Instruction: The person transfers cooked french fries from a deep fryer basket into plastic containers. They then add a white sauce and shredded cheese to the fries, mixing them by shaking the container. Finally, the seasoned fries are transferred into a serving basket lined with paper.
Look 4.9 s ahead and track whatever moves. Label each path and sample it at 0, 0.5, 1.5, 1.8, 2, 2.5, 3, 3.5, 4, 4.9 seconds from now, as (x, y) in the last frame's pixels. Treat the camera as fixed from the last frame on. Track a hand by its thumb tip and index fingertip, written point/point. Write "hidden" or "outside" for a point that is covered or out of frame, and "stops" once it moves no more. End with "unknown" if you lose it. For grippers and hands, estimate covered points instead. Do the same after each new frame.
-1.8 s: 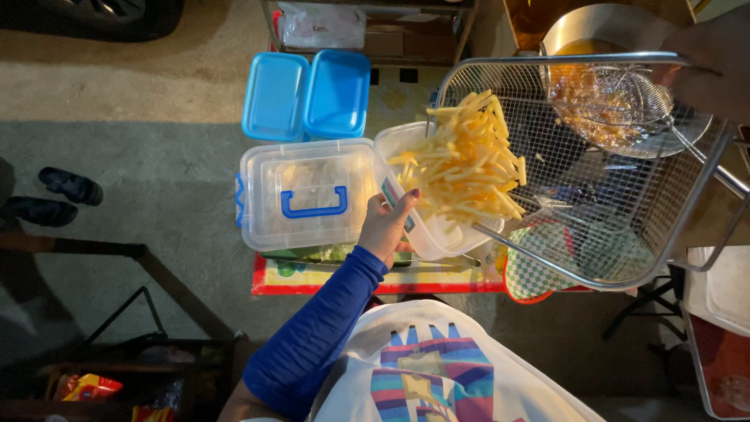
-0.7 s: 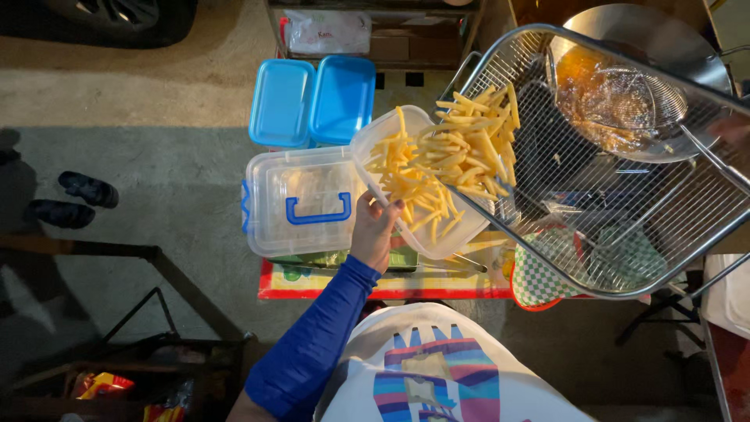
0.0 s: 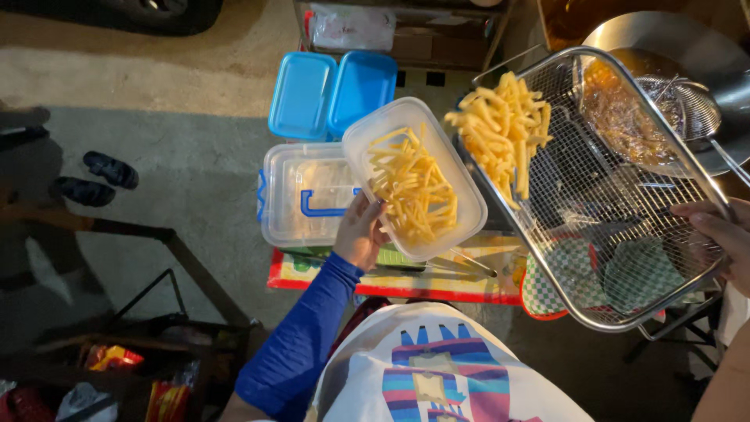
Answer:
rectangular wire mesh basket: (598, 188) (534, 200) (530, 270) (526, 267) (532, 268) (531, 270) (537, 276) (521, 238) (500, 197) (504, 193)
clear plastic container: (414, 178) (349, 166) (346, 177) stops
clear plastic container: (301, 103) (301, 103) (301, 103) (301, 103) (301, 103) (301, 103) (306, 91) (271, 62) (195, 41) (244, 81)
darker blue rectangular lid: (363, 89) (363, 89) (363, 89) (364, 80) (331, 62) (320, 69) (365, 48) stops
light blue rectangular lid: (302, 95) (302, 95) (302, 95) (302, 95) (302, 95) (302, 95) (308, 92) (250, 61) (162, 42) (213, 75)
left hand: (383, 202)/(386, 183) (307, 165)/(315, 170) (344, 116)/(331, 123) (342, 115)/(332, 122) (311, 102)/(300, 109) (304, 116)/(299, 121) (291, 85)/(289, 84) (240, 76)/(246, 76) (176, 75)/(192, 77) (187, 104)/(186, 102)
right hand: (697, 218)/(673, 210) (597, 248)/(587, 245) (555, 324)/(550, 324) (552, 317)/(546, 315) (557, 319)/(552, 316) (558, 321)/(552, 319) (563, 329)/(559, 326) (551, 283)/(544, 282) (540, 234)/(533, 232) (541, 226)/(544, 230)

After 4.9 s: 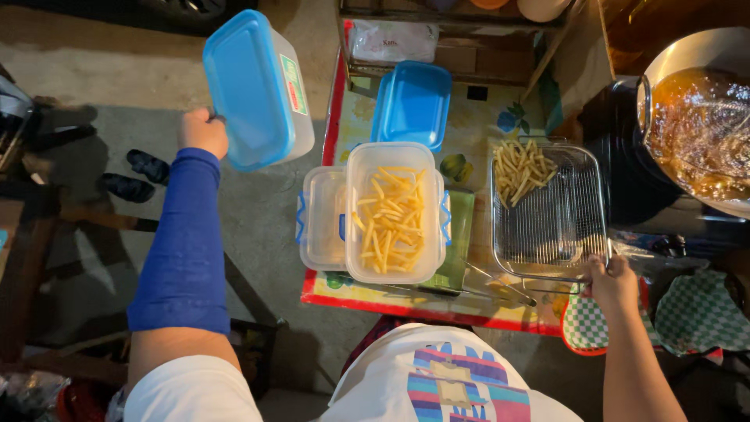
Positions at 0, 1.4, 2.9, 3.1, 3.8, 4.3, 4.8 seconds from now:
rectangular wire mesh basket: (548, 211) (512, 293) (512, 293) (539, 198) (547, 211) (740, 311) outside
clear plastic container: (279, 98) (340, 218) (316, 222) (364, 203) (445, 259) (578, 386) (610, 316)
light blue rectangular lid: (247, 90) (357, 124) (407, 94) stops
left hand: (221, 119)/(220, 117) (300, 126)/(331, 80) (236, 259)/(317, 186) (279, 227)/(342, 167) (364, 254)/(359, 190) (415, 227)/(400, 186) (482, 224)/(479, 202)
right hand: (591, 252)/(593, 255) (425, 210)/(442, 184) (544, 169)/(553, 161) (590, 224)/(606, 216) (583, 244)/(584, 245) outside outside

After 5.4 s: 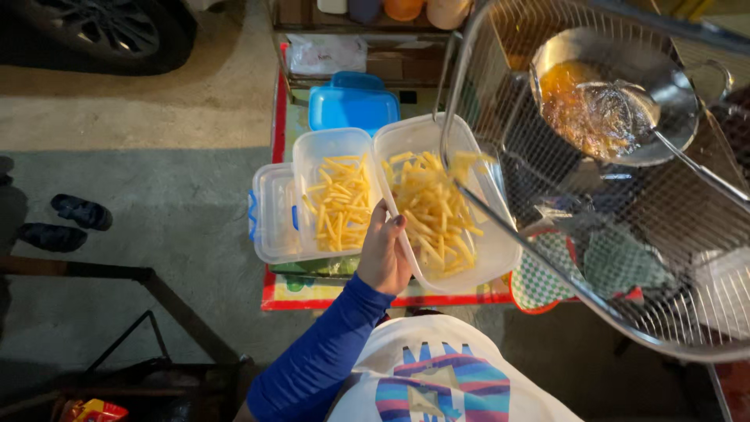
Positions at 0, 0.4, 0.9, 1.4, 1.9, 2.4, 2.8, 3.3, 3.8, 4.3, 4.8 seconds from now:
rectangular wire mesh basket: (609, 164) (533, 161) (282, 153) (371, 128) (517, 174) (489, 179) (481, 176) (463, 176) stops
clear plastic container: (445, 203) (382, 201) (154, 228) (115, 198) (99, 176) (131, 165) (171, 196) (436, 193) (486, 214) (417, 305) (387, 324)
metal tongs: (436, 259) (436, 259) (436, 259) (436, 259) (436, 259) (436, 259) (436, 259) (436, 259) (436, 259) (436, 259) (419, 258)
left hand: (403, 218)/(400, 198) (355, 223)/(359, 187) (174, 277)/(197, 222) (180, 262)/(193, 213) (142, 231)/(178, 195) (110, 230)/(152, 184) (119, 281)/(176, 232) (410, 262)/(389, 221) (382, 286)/(383, 263) (369, 320)/(368, 307) (331, 357)/(332, 335)
right hand: (680, 237)/(680, 218) (607, 201)/(610, 171) (468, 143)/(450, 98) (482, 146)/(480, 118) (580, 209)/(583, 215) (533, 214)/(532, 217) (520, 205)/(530, 199) (515, 239)/(507, 189) (553, 223)/(534, 195) (466, 304)/(453, 283) (434, 278)/(432, 256)

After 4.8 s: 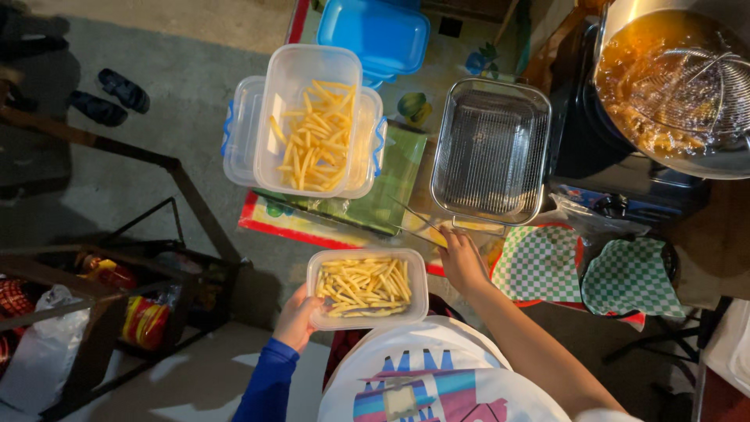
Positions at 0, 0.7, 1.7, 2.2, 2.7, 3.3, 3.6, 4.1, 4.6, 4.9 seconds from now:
clear plastic container: (367, 288) (443, 239) (460, 241) stops
metal tongs: (424, 225) (505, 162) (521, 165) stops
round seasoning jar: hidden hidden hidden hidden (443, 114) (410, 240) (420, 262) (400, 262) (372, 264) (374, 259)
round light blue jar lid: hidden hidden hidden hidden (477, 78) (442, 244) (460, 239) (428, 235) (403, 231) (405, 227)
long-handled wire skimmer: (703, 100) (703, 100) (703, 100) (703, 100) (703, 100) (703, 100) (703, 100) (703, 100) (741, 91) outside
left hand: (318, 300)/(325, 279) (396, 224)/(394, 217) (387, 267)/(377, 246) (358, 263)/(354, 248) (407, 178)/(411, 139) (402, 201)/(441, 216) (394, 220)/(434, 225) (372, 230)/(410, 231) (344, 235)/(376, 232) (349, 226)/(383, 227)
right hand: (439, 247)/(443, 224) (519, 199)/(529, 178) outside unknown

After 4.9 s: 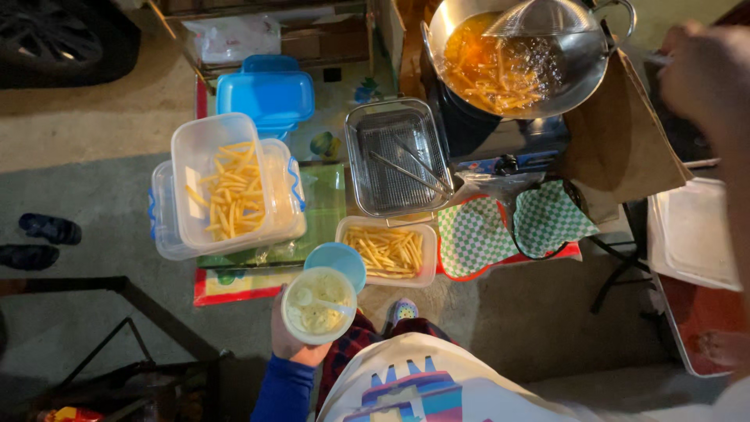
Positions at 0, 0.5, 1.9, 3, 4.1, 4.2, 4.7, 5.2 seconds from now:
round seasoning jar: (319, 305) (327, 302) (326, 313) (326, 323) (337, 318) (339, 319) (336, 315) (335, 314)
round light blue jar lid: (336, 264) (346, 262) (345, 270) (343, 278) (352, 273) stops
long-handled wire skimmer: (562, 26) (567, 81) (536, 85) (537, 89) (531, 17) (511, 21) (557, 33) (576, 58)
left hand: (284, 285)/(317, 272) (289, 282)/(321, 270) (289, 293)/(323, 280) (289, 302)/(322, 288) (297, 299)/(334, 284) stops
right hand: (671, 67)/(679, 53) (679, 70)/(689, 58) (561, 141)/(579, 122) (545, 161)/(531, 174) (603, 87)/(588, 54) (593, 88)/(574, 58) (645, 113)/(641, 90) (597, 145)/(605, 128)

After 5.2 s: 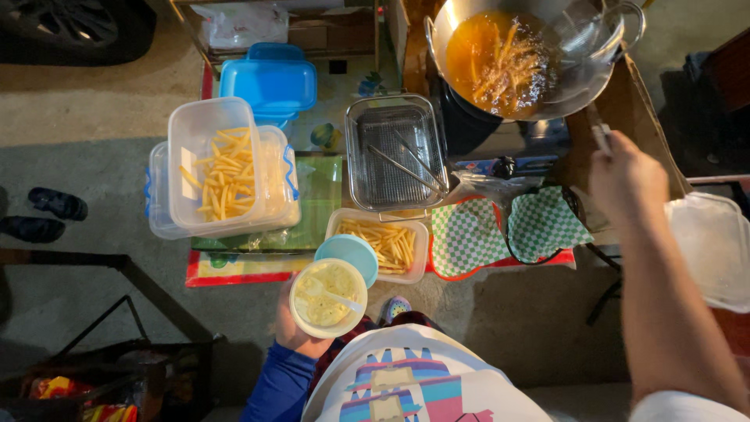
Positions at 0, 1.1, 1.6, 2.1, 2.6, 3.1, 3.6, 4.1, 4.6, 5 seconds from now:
round seasoning jar: (328, 298) (327, 304) (352, 270) (382, 248) (380, 238) (379, 244) (320, 262) (311, 277) (322, 268) (351, 263)
round light blue jar lid: (348, 254) (346, 261) (361, 227) (381, 202) (363, 198) (366, 204) (302, 233) (295, 248) (308, 238) (338, 228)
small white plastic spoon: (335, 297) (335, 297) (335, 297) (359, 255) (363, 264) (376, 255) (371, 236) (362, 238) (394, 242) (360, 265)
long-handled wire skimmer: (584, 64) (502, 85) (488, 88) stops
left hand: (293, 275)/(326, 264) (289, 282)/(325, 270) (308, 248)/(350, 236) (339, 226)/(370, 217) (350, 232)/(345, 213) (363, 253)/(342, 224) (276, 263)/(295, 248) (265, 279)/(286, 262) (278, 269)/(300, 255) (306, 255)/(326, 243)
right hand: (600, 152)/(609, 136) (533, 143)/(528, 148) (505, 200)/(504, 205) (400, 259)/(401, 244) (406, 264)/(405, 258) (414, 252)/(415, 255) (409, 239)/(412, 238) (392, 236)/(396, 234) (424, 241)/(427, 238) (400, 263)/(402, 258)

